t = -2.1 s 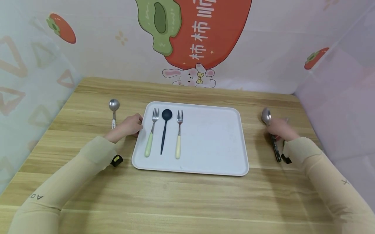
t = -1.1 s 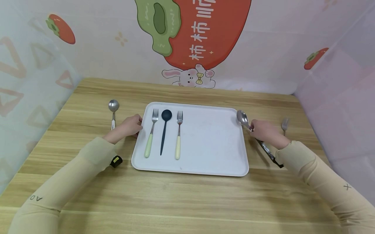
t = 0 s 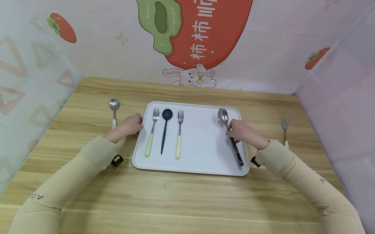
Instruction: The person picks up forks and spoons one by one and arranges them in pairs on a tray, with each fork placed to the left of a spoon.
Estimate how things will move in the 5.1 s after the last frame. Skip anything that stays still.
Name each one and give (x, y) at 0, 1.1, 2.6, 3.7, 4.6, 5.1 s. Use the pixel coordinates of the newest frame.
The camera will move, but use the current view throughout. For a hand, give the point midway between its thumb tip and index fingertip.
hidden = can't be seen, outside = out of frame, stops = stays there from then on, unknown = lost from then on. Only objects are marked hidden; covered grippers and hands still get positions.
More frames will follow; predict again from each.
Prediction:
large spoon with black marbled handle: (231, 136) (205, 137) (192, 138) stops
right hand: (227, 132) (202, 132) (188, 134) (189, 133) (189, 133) (194, 137)

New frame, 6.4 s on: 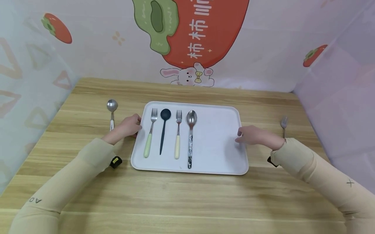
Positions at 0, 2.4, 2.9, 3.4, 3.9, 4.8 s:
fork with pale green handle: (284, 137) hidden hidden (266, 142) (257, 142) (236, 139)

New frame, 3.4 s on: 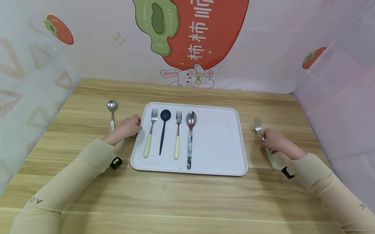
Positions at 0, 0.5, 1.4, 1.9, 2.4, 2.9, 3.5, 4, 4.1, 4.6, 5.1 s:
fork with pale green handle: (265, 144) (257, 143) (235, 140) (222, 140) (212, 140) (208, 139) (206, 138) stops
right hand: (261, 142) (252, 141) (230, 139) (218, 139) (209, 138) (205, 136) (204, 134) stops

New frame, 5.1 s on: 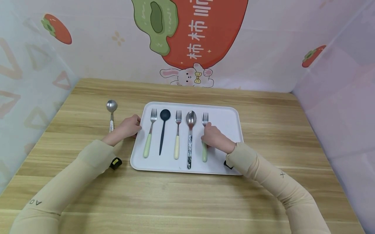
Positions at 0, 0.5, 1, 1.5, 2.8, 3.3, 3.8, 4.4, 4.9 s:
left hand: (137, 124) (137, 124) (137, 124) (137, 125) (114, 115) (108, 116) (108, 121) (111, 126) (111, 129)
right hand: (203, 132) (208, 133) (229, 133) (240, 130) (239, 134) stops

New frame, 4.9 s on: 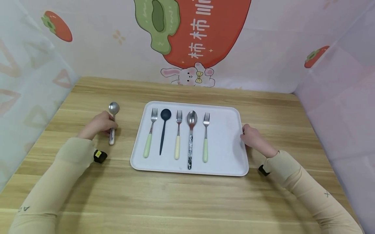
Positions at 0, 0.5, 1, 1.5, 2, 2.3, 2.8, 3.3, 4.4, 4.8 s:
small round spoon with white handle: (113, 123) (120, 125) (128, 127) (138, 129) (149, 131) (156, 132) (170, 134) (189, 136) (213, 138) (216, 137)
left hand: (111, 127) (119, 130) (126, 130) (135, 131) (146, 133) (154, 134) (168, 134) (188, 136) (212, 136) (215, 138)

